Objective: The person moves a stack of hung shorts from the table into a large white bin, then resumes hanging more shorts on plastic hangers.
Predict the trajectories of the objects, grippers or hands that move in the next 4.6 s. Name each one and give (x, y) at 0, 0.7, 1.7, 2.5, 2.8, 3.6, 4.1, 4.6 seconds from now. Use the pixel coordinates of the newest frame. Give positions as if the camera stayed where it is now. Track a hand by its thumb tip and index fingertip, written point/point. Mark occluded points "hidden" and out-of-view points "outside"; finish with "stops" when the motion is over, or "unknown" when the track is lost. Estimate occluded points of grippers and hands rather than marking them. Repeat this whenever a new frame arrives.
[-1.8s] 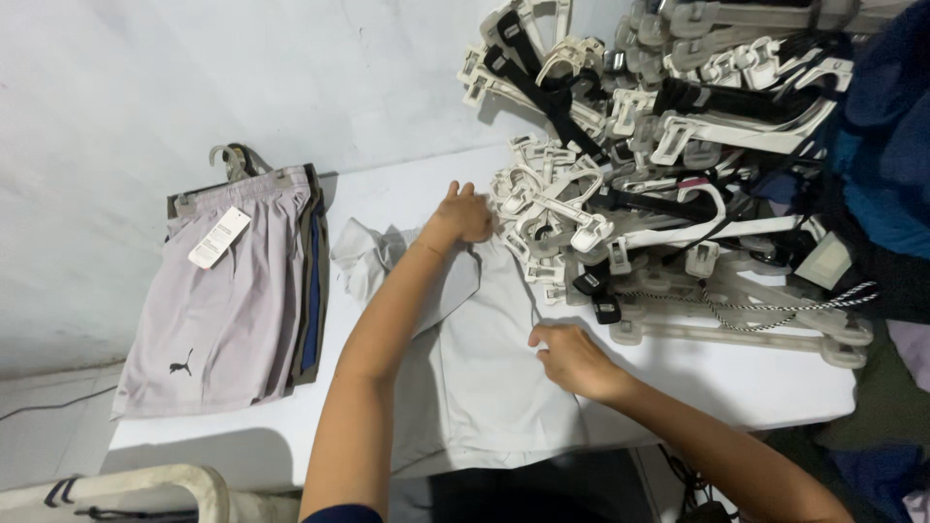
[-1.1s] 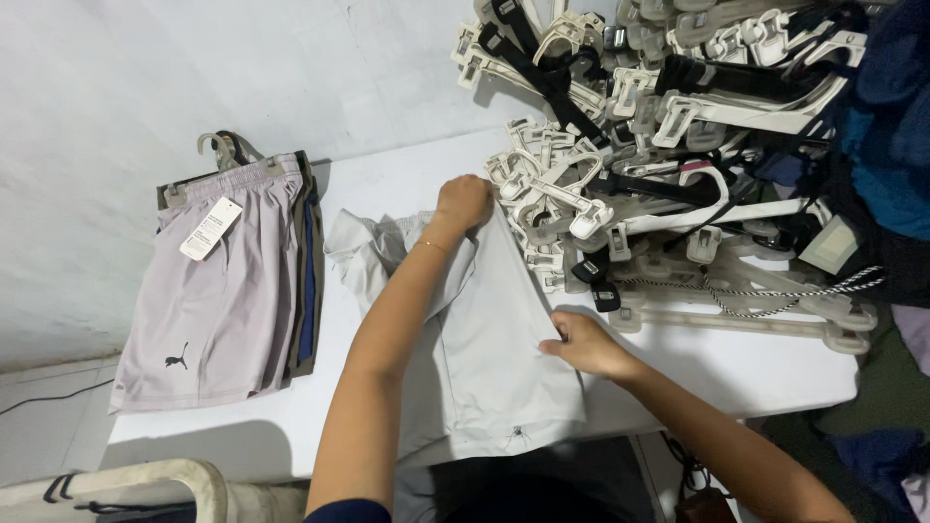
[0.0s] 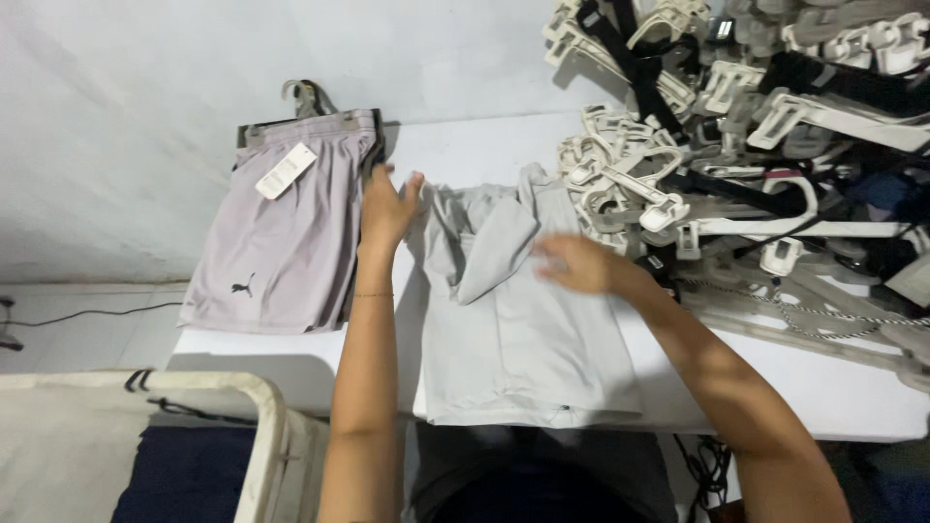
light grey shorts: (516, 305) (511, 305) (495, 300) (511, 298) stops
left hand: (416, 172)/(391, 169) (408, 273)/(414, 279) (422, 309)/(412, 301) (408, 207)/(391, 224) (405, 195)/(404, 200) (586, 368)/(591, 314) (613, 386)/(606, 381) (601, 413)/(620, 359)
right hand: (542, 272)/(537, 254) (512, 256)/(521, 226) (523, 391)/(510, 340) (458, 420)/(456, 394) (437, 412)/(440, 417) (566, 163)/(572, 166) (553, 164)/(558, 171) (549, 171)/(563, 160)

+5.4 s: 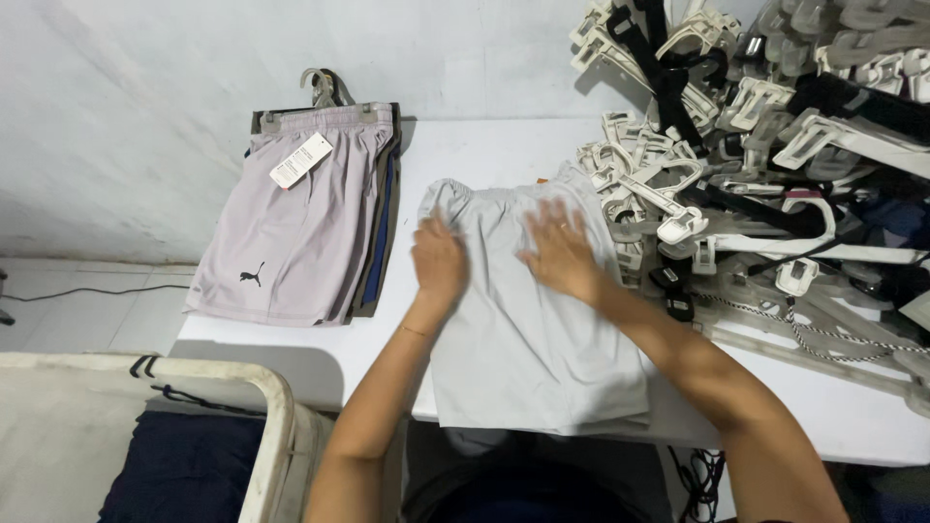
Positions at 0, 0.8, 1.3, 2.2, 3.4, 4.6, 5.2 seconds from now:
translucent plastic clip hanger: (806, 360) (806, 360) (806, 360) (806, 360) (819, 342) (660, 285) (547, 197)
left hand: (456, 236)/(430, 208) (505, 247)/(495, 222) (572, 279)/(576, 255) (610, 331)/(613, 289) (730, 356)/(756, 333) (586, 276)/(588, 248) (469, 220)/(465, 205)
right hand: (516, 252)/(529, 214) (491, 354)/(473, 331) (611, 423)/(616, 388) (653, 416)/(649, 415) (831, 380)/(822, 370) (715, 318)/(710, 297) (493, 208)/(491, 182)

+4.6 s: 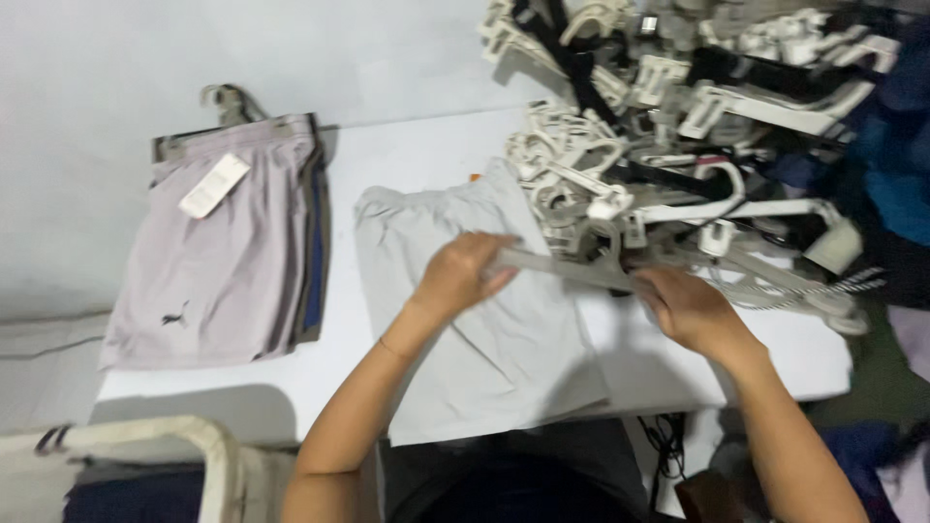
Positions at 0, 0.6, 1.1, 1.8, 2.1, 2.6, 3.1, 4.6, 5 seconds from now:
light grey shorts: (472, 320) (472, 320) (472, 320) (472, 320) (472, 320) (472, 320) (472, 320) (459, 311) (455, 301)
translucent plastic clip hanger: (581, 272) (472, 197) (462, 193) (468, 204) (466, 202) (465, 202) (464, 199) (471, 179) (479, 176)
left hand: (518, 271)/(516, 243) (402, 229)/(397, 214) (378, 217)/(374, 201) (390, 229)/(392, 215) (394, 231)/(394, 218) (394, 232)/(391, 218) (397, 228)/(390, 219) (391, 224)/(382, 201) (353, 184)/(355, 178)
right hand: (643, 293)/(637, 273) (421, 215)/(415, 188) (385, 215)/(398, 209) (392, 224)/(411, 226) (394, 227)/(411, 225) (395, 220)/(410, 227) (403, 233)/(399, 212) (413, 181)/(392, 167) (422, 178)/(404, 167)

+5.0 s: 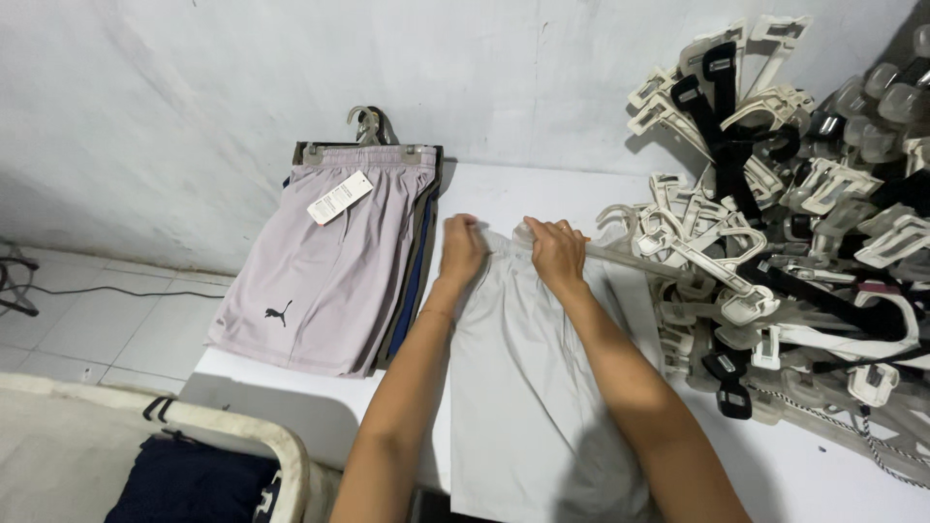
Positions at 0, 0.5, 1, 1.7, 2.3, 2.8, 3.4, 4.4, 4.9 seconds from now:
translucent plastic clip hanger: (610, 254) (616, 257) (616, 259) (617, 259) (560, 226) (560, 226) (547, 225) (551, 240) (556, 237)
left hand: (471, 227)/(473, 221) (513, 222)/(513, 216) (512, 275)/(520, 267) (489, 242)/(469, 246) (474, 255)/(469, 252) (469, 247)/(459, 246) (458, 244)/(448, 241) (467, 255)/(463, 239) (459, 248)/(469, 239)
right hand: (541, 236)/(525, 221) (546, 234)/(533, 218) (547, 238)/(537, 221) (545, 235)/(534, 219) (490, 236)/(470, 230) (489, 235)/(474, 226) (605, 248)/(612, 251) (491, 252)/(467, 233) (480, 263)/(468, 238)

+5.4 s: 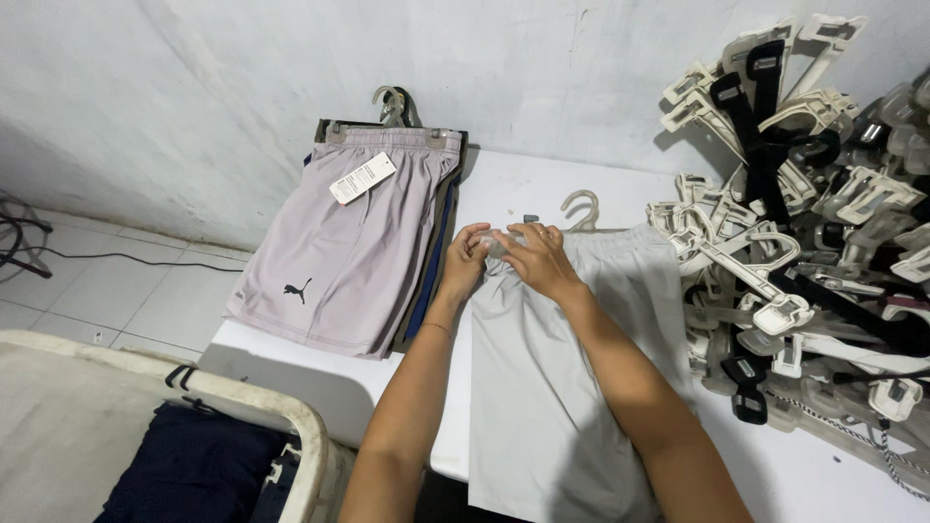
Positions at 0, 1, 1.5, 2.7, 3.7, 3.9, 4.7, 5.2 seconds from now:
small metal spring clip: (530, 218) (519, 215) (512, 213) (509, 242) hidden hidden (500, 237) (491, 234)
left hand: (486, 247)/(485, 226) (500, 251)/(478, 243) (505, 249)/(484, 250) (508, 248)/(489, 253) (501, 251)/(483, 248) (499, 248)/(481, 246) (491, 241)/(478, 239) (481, 237)/(477, 244)
right hand: (503, 257)/(494, 232) (528, 204)/(524, 205) (518, 216)/(515, 203) (512, 246)/(516, 241) (507, 266)/(499, 234) (505, 258)/(499, 226) (523, 234)/(528, 199) (617, 219)/(612, 213)

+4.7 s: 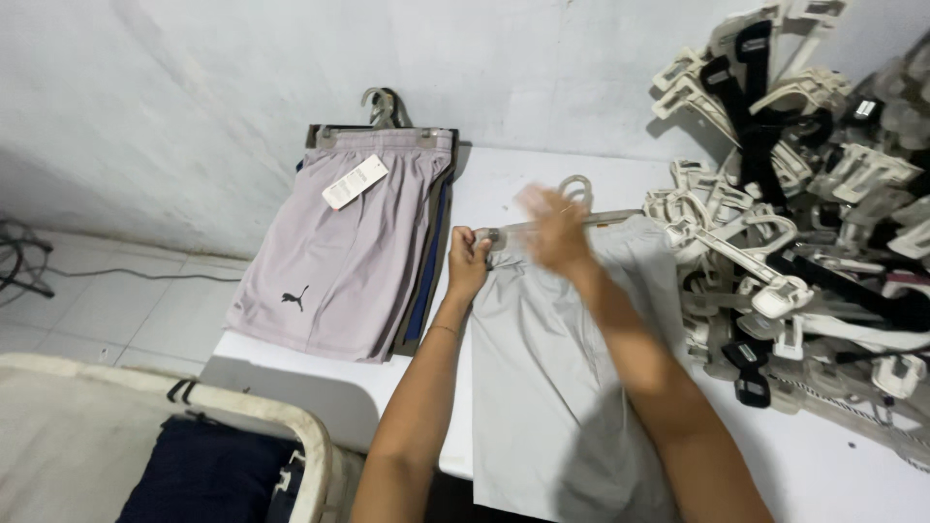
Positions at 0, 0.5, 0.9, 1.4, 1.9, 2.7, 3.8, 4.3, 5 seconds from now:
light grey shorts: (570, 363) (579, 369) (569, 369) (566, 378) stops
translucent plastic clip hanger: (578, 222) (564, 216) (554, 211) (544, 228) (547, 233) (549, 232) (541, 224) (543, 229) (549, 230)
small metal spring clip: (493, 234) (484, 231) (463, 236) (461, 235) (467, 238) (468, 238) (467, 243) stops
left hand: (484, 238)/(471, 237) (473, 235)/(470, 243) (454, 240)/(451, 240) (610, 233)/(603, 207) (610, 238)/(608, 219) (627, 242)/(616, 215) (613, 211)/(603, 199) (616, 212)/(607, 205) (630, 229)/(618, 211)
right hand: (515, 231)/(518, 195) (610, 209)/(604, 204) (630, 201)/(637, 174) (636, 225)/(640, 201) (628, 228)/(633, 217) (651, 216)/(653, 206) (606, 237)/(608, 230) (620, 226)/(627, 222) (636, 221)/(650, 219)

